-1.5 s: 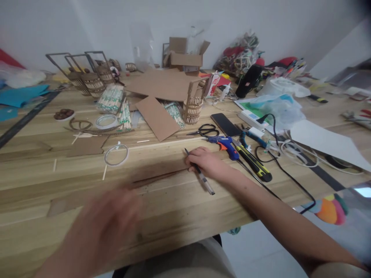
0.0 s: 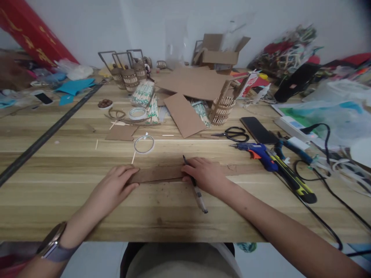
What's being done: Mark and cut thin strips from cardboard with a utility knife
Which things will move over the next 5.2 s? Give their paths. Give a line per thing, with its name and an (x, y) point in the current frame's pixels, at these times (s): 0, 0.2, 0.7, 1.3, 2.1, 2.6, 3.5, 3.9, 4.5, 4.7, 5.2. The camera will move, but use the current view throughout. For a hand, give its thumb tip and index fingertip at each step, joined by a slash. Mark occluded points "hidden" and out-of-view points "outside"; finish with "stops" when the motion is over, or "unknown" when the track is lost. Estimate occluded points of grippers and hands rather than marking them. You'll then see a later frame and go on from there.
black and clear pen: (195, 186) (204, 181) (206, 181) (210, 183) stops
left hand: (138, 182)/(138, 171) (141, 180)/(143, 172) (134, 176)/(138, 168) (132, 178)/(135, 172) (125, 178)/(132, 175) stops
right hand: (183, 177)/(185, 174) (192, 172)/(192, 169) (193, 172)/(195, 170) (198, 173)/(195, 172) (199, 172)/(195, 173) stops

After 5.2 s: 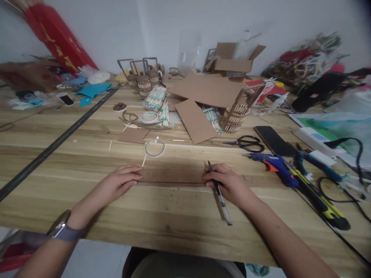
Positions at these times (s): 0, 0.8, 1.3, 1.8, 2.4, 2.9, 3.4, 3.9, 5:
left hand: (134, 180)/(142, 179) (135, 180)/(142, 179) (134, 180)/(142, 179) (154, 177)/(163, 180) (157, 179)/(169, 179) (157, 179)/(167, 178) (147, 179)/(161, 176) stops

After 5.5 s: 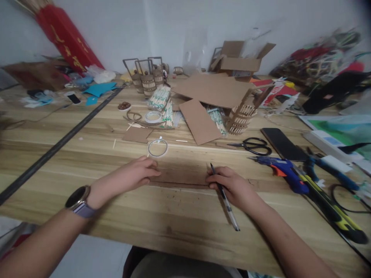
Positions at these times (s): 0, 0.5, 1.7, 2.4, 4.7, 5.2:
black and clear pen: (224, 198) (224, 198) (224, 197) (224, 198) (158, 192) (157, 188)
left hand: (149, 177)/(161, 177) (142, 177)/(152, 175) (143, 177)/(150, 177) (152, 174)/(149, 184) unknown
right hand: (211, 182)/(205, 183) (212, 182)/(206, 183) (211, 183)/(205, 183) (210, 183)/(206, 183) (144, 187)/(140, 187) (145, 186)/(141, 186)

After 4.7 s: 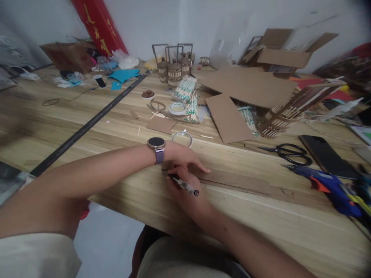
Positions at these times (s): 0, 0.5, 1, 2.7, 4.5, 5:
black and clear pen: (183, 185) (182, 181) (190, 183) (262, 196) (243, 198) (239, 188)
short cardboard strip: hidden hidden hidden (203, 175) (208, 177) (212, 175)
right hand: (170, 178)/(166, 177) (170, 176)/(166, 176) (175, 178)/(171, 177) (243, 187)/(236, 183) (214, 185)/(204, 182) (214, 180)/(205, 181)

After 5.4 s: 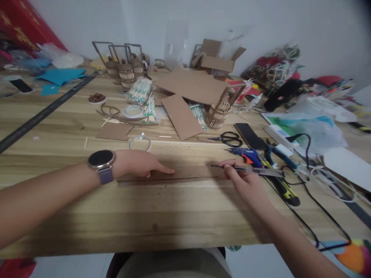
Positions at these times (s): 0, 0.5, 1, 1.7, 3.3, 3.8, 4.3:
black and clear pen: (248, 169) (208, 155) (208, 148) stops
short cardboard strip: (176, 171) (179, 169) (163, 161) stops
long cardboard strip: (183, 181) (189, 180) (183, 177) (157, 178) hidden hidden (159, 176)
yellow and black utility knife: (282, 187) (282, 187) (282, 187) (282, 187) (282, 187) (271, 174) (282, 192)
right hand: (224, 165)/(217, 168) (219, 154)/(214, 148) (234, 179)/(227, 172) (203, 173)/(199, 169) (285, 167)/(279, 172) (262, 173)/(268, 173) (277, 167)/(270, 172)

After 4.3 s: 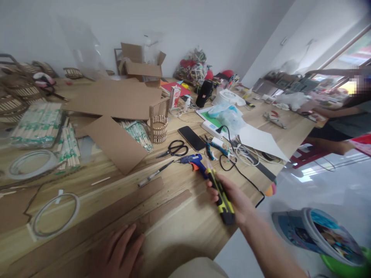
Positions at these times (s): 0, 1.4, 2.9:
long cardboard strip: (104, 244) outside outside
yellow and black utility knife: (220, 195) (189, 223) (163, 215)
left hand: (137, 254)/(142, 236) (121, 232)/(131, 220) (150, 208)/(149, 191)
right hand: (213, 171)/(211, 175) (177, 213)/(178, 210) (164, 215)/(160, 211)

